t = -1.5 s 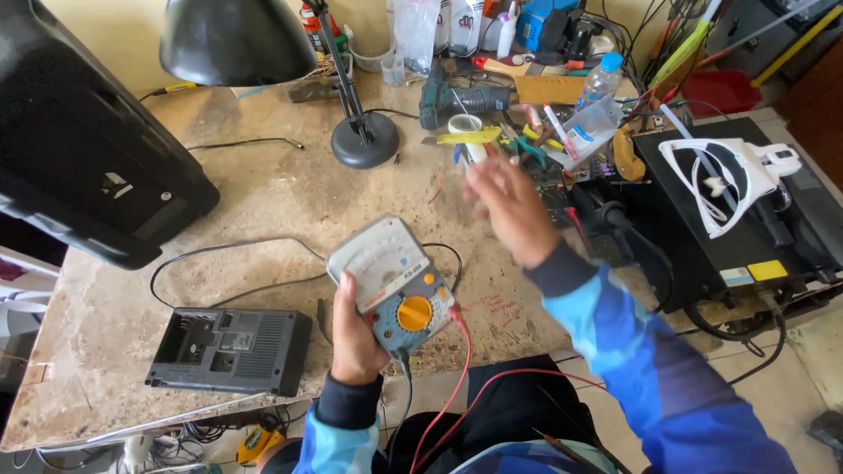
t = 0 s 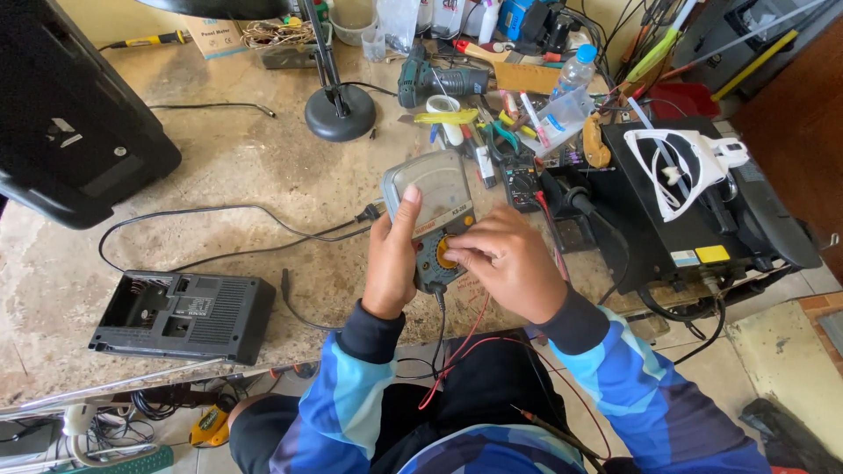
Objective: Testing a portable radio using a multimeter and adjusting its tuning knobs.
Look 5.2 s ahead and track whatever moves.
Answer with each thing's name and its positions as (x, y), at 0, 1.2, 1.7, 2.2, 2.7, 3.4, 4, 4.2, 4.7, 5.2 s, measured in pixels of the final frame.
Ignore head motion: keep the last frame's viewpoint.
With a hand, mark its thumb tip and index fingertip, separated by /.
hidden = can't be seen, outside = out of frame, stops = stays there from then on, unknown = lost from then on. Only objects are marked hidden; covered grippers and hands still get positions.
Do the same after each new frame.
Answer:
grey analog multimeter with orange dial: (429, 215) (96, 337) (130, 248) (391, 213) (481, 181) stops
test probe with red lead: (553, 432) hidden hidden hidden hidden hidden (529, 221) (502, 238) (424, 234) (457, 227)
test probe with black lead: hidden (714, 464) hidden hidden hidden hidden hidden (553, 234) (476, 225) (502, 228)
black power cord: (270, 217) (270, 217) (270, 217) (270, 217) (270, 217) (270, 217) (270, 217) (270, 217) (256, 217) (283, 191)
left hand: (429, 179)/(440, 192) (16, 353)/(46, 305) (61, 285)/(87, 242) (354, 166)/(356, 174) (464, 116)/(468, 141) (482, 216)/(442, 159) (460, 225)/(426, 185) (344, 258)/(343, 242) (297, 282)/(284, 262) (371, 202)/(366, 198)
right hand: (451, 248)/(449, 245) outside/(837, 404) unknown

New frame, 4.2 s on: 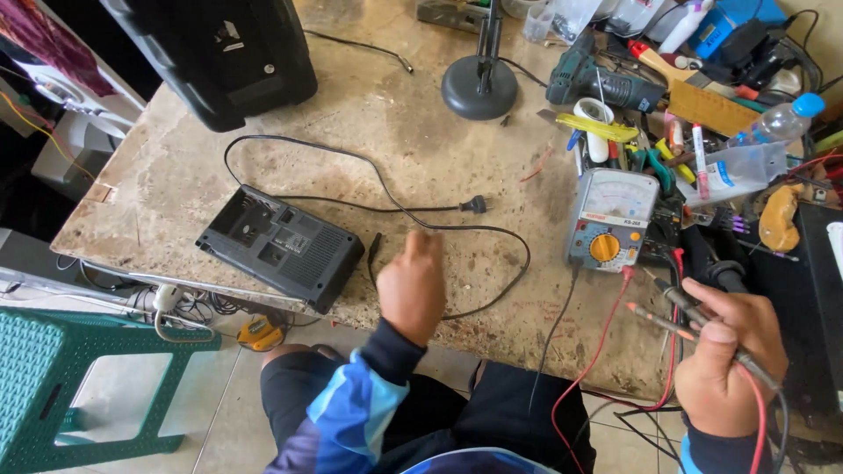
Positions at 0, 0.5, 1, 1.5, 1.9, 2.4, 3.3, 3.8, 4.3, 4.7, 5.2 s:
test probe with red lead: (665, 324) (550, 268) (584, 277) (571, 273) (540, 282) (546, 294) (493, 306) (483, 325) (495, 353) (497, 360) (506, 354)
test probe with black lead: (711, 329) (609, 277) (637, 291) (627, 294) (587, 302) (588, 316) (520, 366) outside (552, 342) (553, 340) (561, 345)
black power cord: (395, 204) (400, 204) (403, 189) (419, 183) (432, 186) (432, 186) (429, 192) (426, 194) (441, 201) (450, 205) (452, 208)
left hand: (442, 250)/(447, 234) (386, 254)/(380, 230) (483, 197)/(479, 191) (499, 234)/(496, 216) (495, 262)/(499, 246) (501, 264)/(501, 255) (494, 265)/(487, 257) (490, 259)/(473, 248) (493, 271)/(486, 262) (497, 275)/(492, 267) (499, 276)/(495, 267)
right hand: (702, 311)/(683, 275) (590, 273)/(581, 246) (610, 292)/(609, 258) (596, 288)/(586, 266) (559, 299)/(549, 281) (565, 312)/(549, 289) (518, 364)/(511, 343) (670, 442)/(748, 413) (517, 307)/(523, 283) (522, 302)/(526, 291) (527, 305)/(527, 286)

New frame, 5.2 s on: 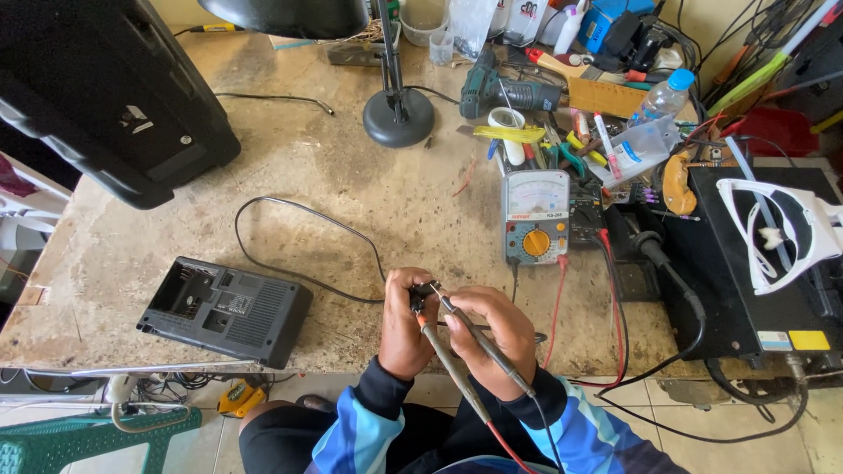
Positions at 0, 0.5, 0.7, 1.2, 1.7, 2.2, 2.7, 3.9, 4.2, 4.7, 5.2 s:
test probe with red lead: (452, 367) (455, 371) (449, 363) (487, 359) (455, 358) (460, 359) (464, 365) (467, 357) (467, 361) (466, 353) (520, 311)
test probe with black lead: (490, 348) (485, 346) (496, 335) (495, 373) (473, 370) (478, 337) (488, 338) (489, 335) (489, 332) (490, 340) (532, 303)
black power cord: (367, 241) (368, 242) (366, 243) (357, 244) (356, 244) (360, 245) (363, 244) (361, 246) (360, 246) (359, 248) (319, 284)
left hand: (432, 293)/(426, 285) (435, 299)/(430, 289) (431, 291)/(424, 286) (429, 286)/(421, 286) (424, 293)/(423, 289) (422, 296)/(423, 287) (432, 297)/(429, 290) (425, 298)/(426, 293) (427, 299)/(426, 291) (433, 290)/(425, 288) (392, 220)/(373, 214)
right hand: (452, 317)/(451, 299) (441, 317)/(442, 299) (459, 314)/(459, 293) (454, 353)/(450, 329) (434, 349)/(430, 330) (443, 320)/(449, 300) (443, 318)/(446, 298) (454, 316)/(460, 300) (446, 317)/(449, 298) (464, 323)/(450, 302) (507, 286)/(501, 279)

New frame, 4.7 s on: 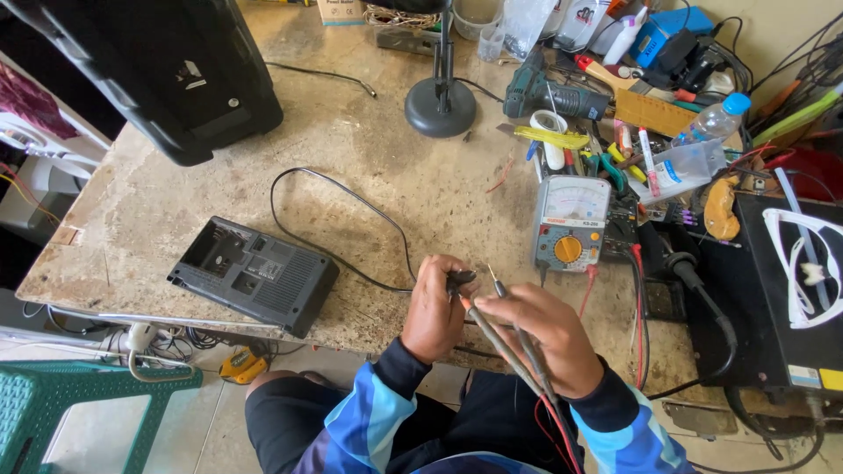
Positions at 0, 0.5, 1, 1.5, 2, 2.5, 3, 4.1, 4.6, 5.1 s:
test probe with red lead: (501, 345) (552, 312) (523, 310) stops
test probe with black lead: (523, 336) (561, 307) (533, 316) stops
black power cord: (398, 229) (357, 259) (441, 280) (454, 270) (416, 257) (364, 318) (361, 324) (372, 326) (377, 321) (368, 329)
left hand: (465, 280)/(459, 277) (436, 205)/(417, 197) (446, 182)/(430, 173) (412, 183)/(407, 160) (361, 226)/(360, 222) (279, 349)/(243, 352) (278, 338)/(247, 342) (266, 340)/(227, 340) (224, 355)/(186, 354) (250, 326)/(202, 320)
right hand: (499, 316)/(488, 294) (537, 287)/(532, 279) (543, 287)/(513, 267) (429, 205)/(416, 185) (377, 251)/(369, 229) (262, 225)/(260, 225) (263, 222)/(273, 237) (269, 233)/(279, 239) (266, 235)/(275, 234) (264, 248)/(259, 236)

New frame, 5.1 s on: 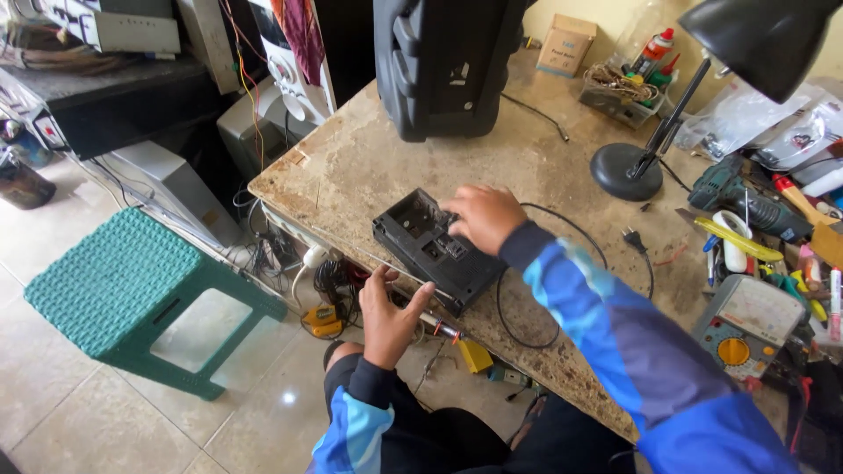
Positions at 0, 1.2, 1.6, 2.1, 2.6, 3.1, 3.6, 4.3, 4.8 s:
black power cord: (514, 336) (563, 282) (544, 282) (544, 294) (589, 207) (618, 196) (599, 194) (512, 278) (571, 334)
black portable radio: (437, 249) (473, 232) (468, 225) (465, 221) (465, 226) (475, 232) stops
left hand: (433, 288)/(389, 266) (429, 235)/(414, 203) (427, 226)/(414, 188) (421, 215)/(406, 186) (413, 227)/(401, 194) (431, 237)/(411, 197) (403, 310)/(413, 314) (348, 305)/(349, 307) (408, 305)/(410, 301)
right hand: (454, 230)/(452, 219) (543, 225)/(538, 197) (626, 241)/(627, 239) (545, 260)/(557, 246) (625, 212)/(636, 198) (503, 320)/(503, 299) (422, 315)/(435, 278) (468, 325)/(463, 297) (589, 321)/(598, 309)

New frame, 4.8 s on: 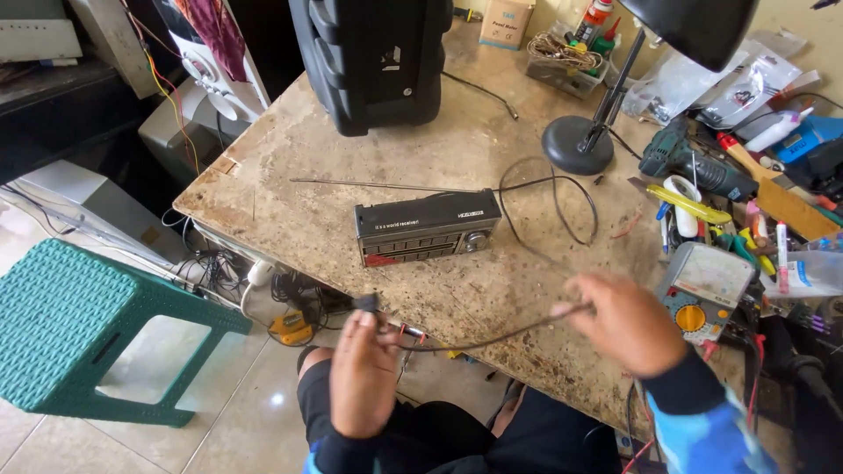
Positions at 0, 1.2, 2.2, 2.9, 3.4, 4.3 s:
black power cord: (540, 323) (474, 256) (559, 201) stops
left hand: (366, 319)/(369, 313) (225, 251)/(222, 250) (377, 231)/(382, 205) (376, 225)/(383, 200) stops
right hand: (556, 310)/(564, 297) (514, 349)/(527, 333) (468, 246)/(482, 245) (469, 241)/(482, 242) (470, 238)/(483, 245) (471, 230)/(482, 212)

